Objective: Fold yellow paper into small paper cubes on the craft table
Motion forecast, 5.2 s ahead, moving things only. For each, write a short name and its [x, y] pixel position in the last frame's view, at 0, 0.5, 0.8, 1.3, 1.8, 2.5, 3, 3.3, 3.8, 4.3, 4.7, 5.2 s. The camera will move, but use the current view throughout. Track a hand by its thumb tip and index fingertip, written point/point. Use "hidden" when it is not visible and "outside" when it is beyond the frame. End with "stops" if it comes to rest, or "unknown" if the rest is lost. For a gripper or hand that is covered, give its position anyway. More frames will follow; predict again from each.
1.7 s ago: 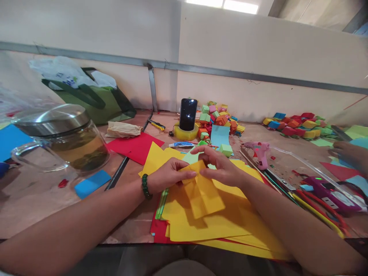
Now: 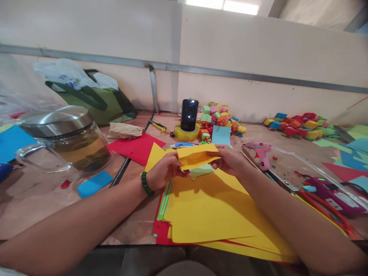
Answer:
creased yellow origami paper: [198, 156] [197, 153] [194, 151] [195, 154] [193, 154] [197, 163] [190, 163] [197, 172] [190, 156] [195, 168] [196, 154] [191, 161]
left hand: [185, 166]/[192, 157] [194, 157]/[192, 162] [191, 153]/[190, 155] [198, 162]/[192, 167] [197, 161]/[191, 165] [195, 170]/[198, 151] [189, 164]/[196, 165] [196, 173]/[195, 171] [189, 161]/[191, 155] [196, 171]/[195, 170] [191, 156]/[195, 151] [194, 156]/[196, 153]
right hand: [204, 154]/[203, 151] [206, 150]/[205, 153] [207, 160]/[199, 151] [195, 162]/[201, 155] [200, 158]/[201, 152] [206, 163]/[206, 148] [205, 161]/[209, 157] [210, 159]/[219, 163] [213, 160]/[198, 166] [205, 160]/[196, 146] [202, 152]/[205, 141] [202, 158]/[202, 155]

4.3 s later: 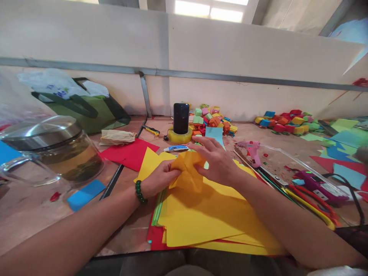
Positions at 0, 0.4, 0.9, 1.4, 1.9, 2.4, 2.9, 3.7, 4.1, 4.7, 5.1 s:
creased yellow origami paper: [187, 170] [188, 156] [184, 164] [183, 159] [197, 188] [194, 173] [196, 171] [187, 185] [189, 187] [189, 183] [185, 179]
left hand: [188, 174]/[188, 173] [182, 159]/[188, 154] [185, 159]/[189, 156] [175, 158]/[178, 157] [190, 180]/[187, 183] [180, 168]/[181, 169] [172, 152]/[167, 154] [186, 188]/[186, 187] [185, 183]/[185, 182] [183, 180]/[180, 172] [178, 176]/[176, 170]
right hand: [197, 162]/[187, 149] [193, 154]/[196, 143] [194, 160]/[194, 157] [207, 150]/[211, 154] [197, 182]/[190, 169] [194, 173]/[193, 166] [205, 173]/[201, 166] [198, 164]/[194, 155] [196, 174]/[199, 171] [195, 173]/[198, 172] [199, 171]/[199, 167]

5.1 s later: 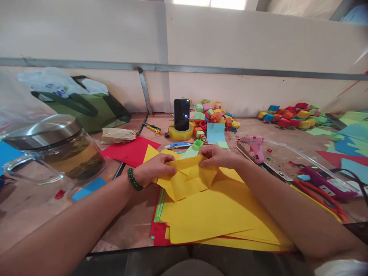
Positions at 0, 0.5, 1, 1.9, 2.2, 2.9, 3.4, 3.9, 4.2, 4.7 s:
creased yellow origami paper: [187, 176] [188, 182] [185, 182] [186, 179] [189, 173] [188, 189] [187, 193] [189, 197] [193, 196] [193, 199]
left hand: [179, 173]/[177, 167] [183, 173]/[177, 171] [180, 172]/[177, 167] [180, 171]/[177, 167] [181, 167]/[176, 167] [183, 180]/[185, 173] [176, 185]/[178, 183] [180, 183]/[185, 182] [180, 185]/[189, 180] [188, 184]/[192, 187]
right hand: [201, 168]/[201, 163] [196, 165]/[193, 164] [197, 165]/[195, 167] [201, 163]/[200, 162] [201, 156]/[198, 155] [193, 176]/[188, 166] [198, 177]/[196, 175] [203, 179]/[195, 180] [212, 173]/[206, 173] [205, 173]/[203, 175]

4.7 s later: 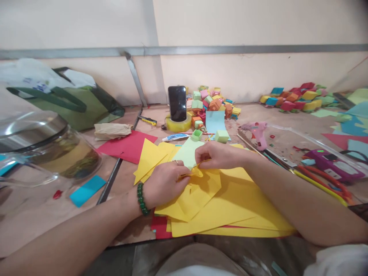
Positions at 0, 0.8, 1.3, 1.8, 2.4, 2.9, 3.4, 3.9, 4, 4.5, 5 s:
creased yellow origami paper: [193, 192] [191, 193] [189, 185] [187, 170] [193, 176] [195, 176] [192, 174] [193, 171] [192, 171] [193, 173] [194, 177]
left hand: [187, 176]/[191, 179] [186, 180]/[191, 176] [185, 172]/[189, 167] [190, 170]/[189, 145] [187, 158]/[191, 156] [186, 160]/[188, 159] [192, 176]/[192, 147] [188, 175]/[197, 157] [189, 177]/[197, 155] [188, 176]/[193, 148] [187, 171]/[191, 156]
right hand: [204, 165]/[202, 167] [200, 166]/[188, 163] [194, 168]/[184, 152] [196, 154]/[191, 156] [194, 155]/[193, 154] [194, 159]/[187, 145] [199, 151]/[188, 140] [199, 154]/[184, 146] [198, 154]/[184, 145] [201, 153]/[184, 143] [195, 154]/[183, 140]

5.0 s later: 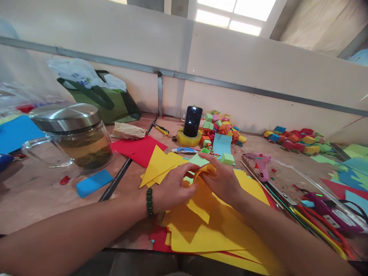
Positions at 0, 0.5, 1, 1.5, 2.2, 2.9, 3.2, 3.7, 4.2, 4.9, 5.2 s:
creased yellow origami paper: [201, 192] [195, 195] [196, 183] [197, 179] [197, 190] [195, 195] [192, 187] [190, 184] stops
left hand: [196, 184]/[201, 171] [190, 182]/[196, 178] [189, 175]/[191, 174] [201, 178]/[197, 172] [202, 178]/[196, 176] [190, 177]/[193, 176] [183, 176]/[189, 174] [181, 174]/[188, 174] [183, 172]/[188, 172] [182, 174]/[192, 167] [183, 174]/[195, 161]
right hand: [204, 170]/[197, 155] [200, 174]/[194, 152] [204, 178]/[193, 158] [204, 167]/[198, 158] [210, 169]/[204, 147] [208, 175]/[206, 180] [208, 178]/[208, 183] [209, 169]/[208, 173] [211, 165]/[208, 174] [199, 171]/[199, 172] [201, 171]/[197, 173]

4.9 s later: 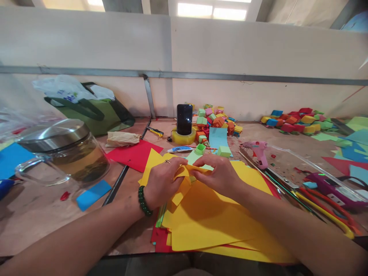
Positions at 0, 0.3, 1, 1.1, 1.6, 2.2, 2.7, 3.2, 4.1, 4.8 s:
creased yellow origami paper: [185, 181] [184, 183] [184, 188] [183, 188] [187, 181] [192, 187] [191, 191] [188, 188] stops
left hand: [177, 174]/[186, 166] [178, 174]/[188, 160] [180, 172]/[188, 168] [180, 171]/[188, 167] [191, 170]/[188, 170] [196, 179]/[190, 179] [191, 180]/[190, 177] [189, 176]/[189, 152] [192, 180]/[197, 164] [196, 184]/[193, 156]
right hand: [193, 169]/[194, 170] [195, 169]/[192, 172] [195, 174]/[190, 172] [194, 172]/[189, 171] [202, 162]/[199, 154] [196, 171]/[187, 166] [194, 171]/[197, 174] [197, 171]/[197, 177] [200, 174]/[192, 175] [198, 173]/[189, 159]

